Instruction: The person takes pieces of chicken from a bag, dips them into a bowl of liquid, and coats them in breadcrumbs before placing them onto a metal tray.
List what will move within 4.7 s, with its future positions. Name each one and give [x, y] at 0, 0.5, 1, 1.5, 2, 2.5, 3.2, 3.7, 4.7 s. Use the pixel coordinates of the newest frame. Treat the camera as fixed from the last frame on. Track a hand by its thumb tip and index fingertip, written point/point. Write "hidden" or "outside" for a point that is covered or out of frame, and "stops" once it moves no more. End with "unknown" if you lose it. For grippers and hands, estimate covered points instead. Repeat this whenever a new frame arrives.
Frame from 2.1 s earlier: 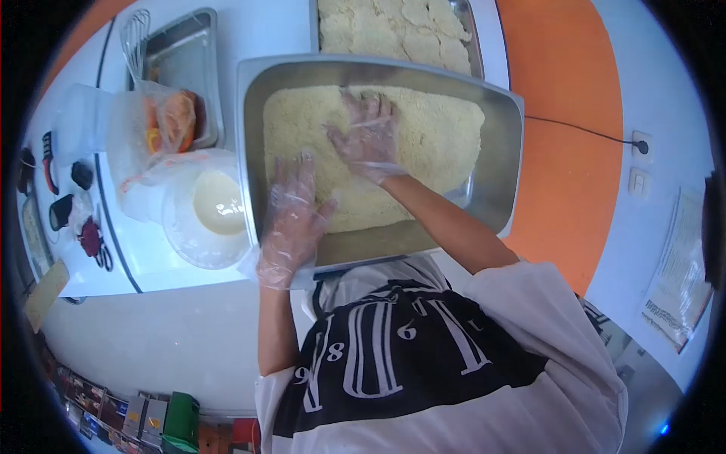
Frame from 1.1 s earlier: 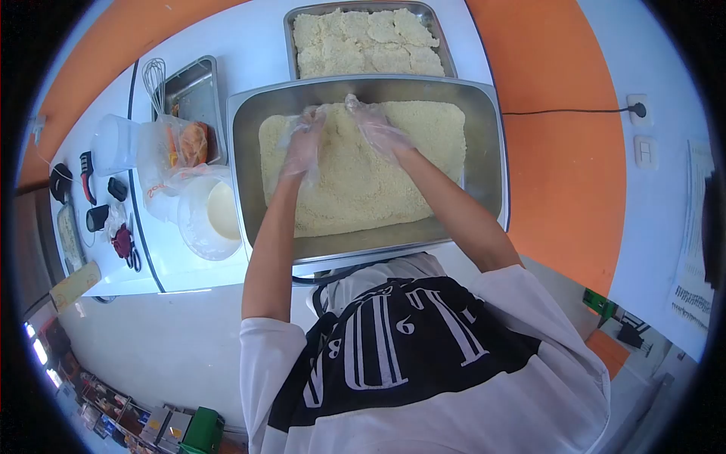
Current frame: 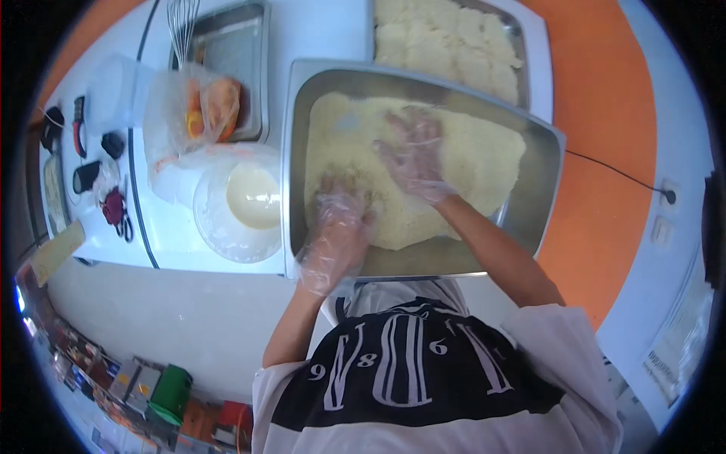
breaded chicken piece: hidden hidden hidden hidden [403, 174] [414, 154] [395, 172] hidden hidden
left hand: [373, 204]/[358, 179] [372, 228]/[364, 200] [371, 221]/[365, 197] [368, 204]/[351, 196] [359, 191]/[343, 186] [363, 167]/[342, 154] [372, 164]/[358, 166] [368, 185]/[376, 171] [364, 236]/[354, 202]
right hand: [376, 145]/[392, 110] [366, 177]/[384, 134] [365, 145]/[394, 110] [370, 179]/[388, 138] [409, 192]/[395, 162] [429, 209]/[419, 182] [401, 187]/[395, 162] [401, 228]/[414, 204] [353, 167]/[351, 121]

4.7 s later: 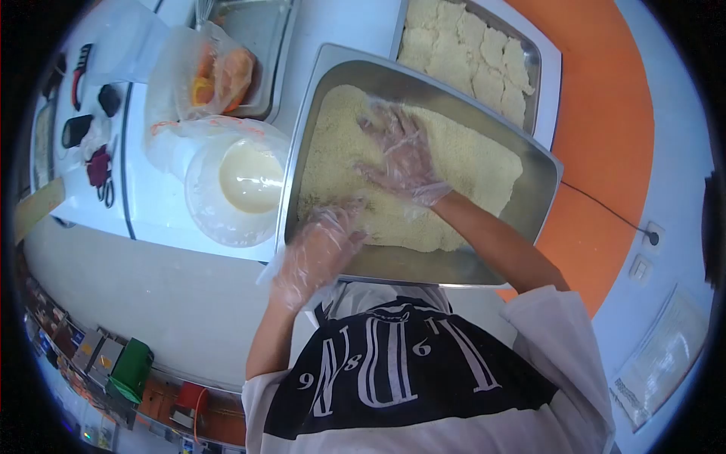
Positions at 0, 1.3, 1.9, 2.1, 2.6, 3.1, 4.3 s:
left hand: [360, 235]/[355, 198] [365, 244]/[358, 214] [362, 226]/[357, 209] [358, 223]/[354, 206] [356, 222]/[350, 208] [367, 217]/[355, 197] [365, 235]/[357, 207]
right hand: [356, 163]/[362, 117] [349, 143]/[361, 101] [392, 139]/[396, 104] [414, 137]/[411, 119] [419, 175]/[411, 146] [413, 235]/[423, 222] [412, 165]/[421, 144]

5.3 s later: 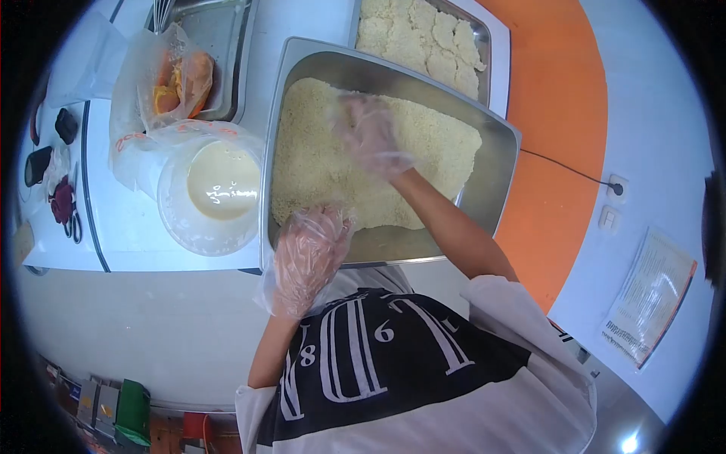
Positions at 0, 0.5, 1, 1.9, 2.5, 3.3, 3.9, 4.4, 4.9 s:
breaded chicken piece: hidden hidden hidden [464, 137] [521, 54] [461, 68] [424, 66] [432, 62] [442, 64]
left hand: [344, 223]/[333, 206] [347, 222]/[337, 207] [335, 213]/[324, 207] [334, 216]/[322, 222] [333, 214]/[332, 208] [315, 216]/[310, 205] [315, 214]/[313, 206] [316, 214]/[312, 208] [409, 180]/[403, 152]
right hand: [336, 118]/[345, 102] [322, 172]/[331, 130] [372, 142]/[357, 117] [496, 121]/[486, 89] [535, 52]/[524, 32] [478, 64]/[456, 54] [444, 47]/[421, 36] [448, 44]/[433, 33] [485, 44]/[478, 36]

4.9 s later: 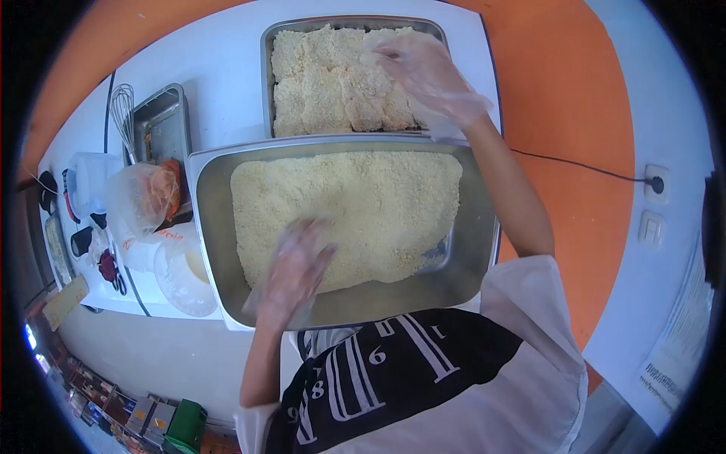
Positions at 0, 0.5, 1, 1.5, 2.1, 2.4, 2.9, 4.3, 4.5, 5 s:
left hand: [333, 249]/[324, 220] [409, 215]/[377, 193] [290, 230]/[269, 201] [284, 235]/[258, 199] [280, 238]/[260, 206] [299, 193]/[293, 162] [299, 228]/[299, 201] [262, 297]/[252, 287] stops
right hand: [378, 60]/[376, 51] [446, 251]/[442, 238] [358, 246]/[366, 203] [303, 202]/[317, 164] [319, 253]/[323, 208] [351, 198]/[371, 156] [346, 187]/[351, 172] [315, 226]/[307, 195] [319, 230]/[313, 196] [331, 241]/[329, 203]

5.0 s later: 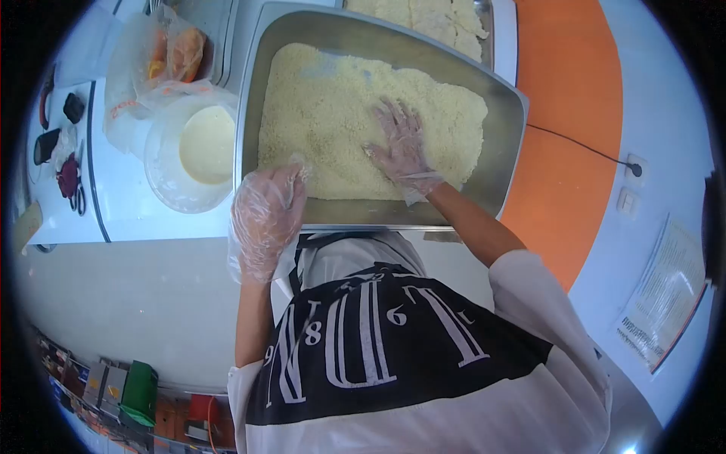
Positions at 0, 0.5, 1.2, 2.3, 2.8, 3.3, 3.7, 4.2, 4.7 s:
breaded chicken piece: hidden [378, 140] [388, 109] hidden hidden hidden hidden hidden hidden
left hand: [295, 178]/[294, 166] [294, 171]/[294, 157] [340, 125]/[350, 100] [374, 175]/[377, 153] [317, 178]/[307, 145] [321, 182]/[312, 151] [319, 174]/[310, 151] [373, 172]/[365, 139] [401, 184]/[396, 166]
right hand: [367, 143]/[377, 104] [391, 153]/[379, 124] [360, 177]/[374, 123] [390, 190]/[392, 182] [352, 110]/[358, 74] [348, 111]/[344, 71] [354, 120]/[351, 77] [385, 129]/[393, 82] [421, 164]/[423, 151]

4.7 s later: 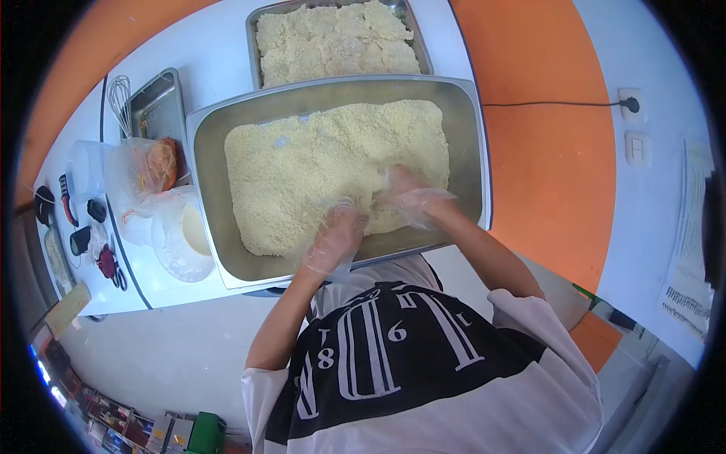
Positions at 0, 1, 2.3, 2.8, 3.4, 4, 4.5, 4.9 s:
breaded chicken piece: hidden hidden [352, 181] [394, 47] [377, 56] stops
left hand: [364, 219]/[356, 203] [283, 238]/[269, 220] [267, 231]/[259, 226] [267, 235]/[257, 230] [269, 238]/[261, 236] [269, 240]/[262, 240] [273, 240]/[262, 234] [354, 196]/[344, 153]
right hand: [377, 195]/[381, 179] [324, 199]/[318, 157] [362, 176]/[355, 157] [407, 44]/[407, 37] [375, 48]/[389, 39] [370, 46]/[387, 39] [354, 41]/[350, 26] [409, 125]/[404, 115]

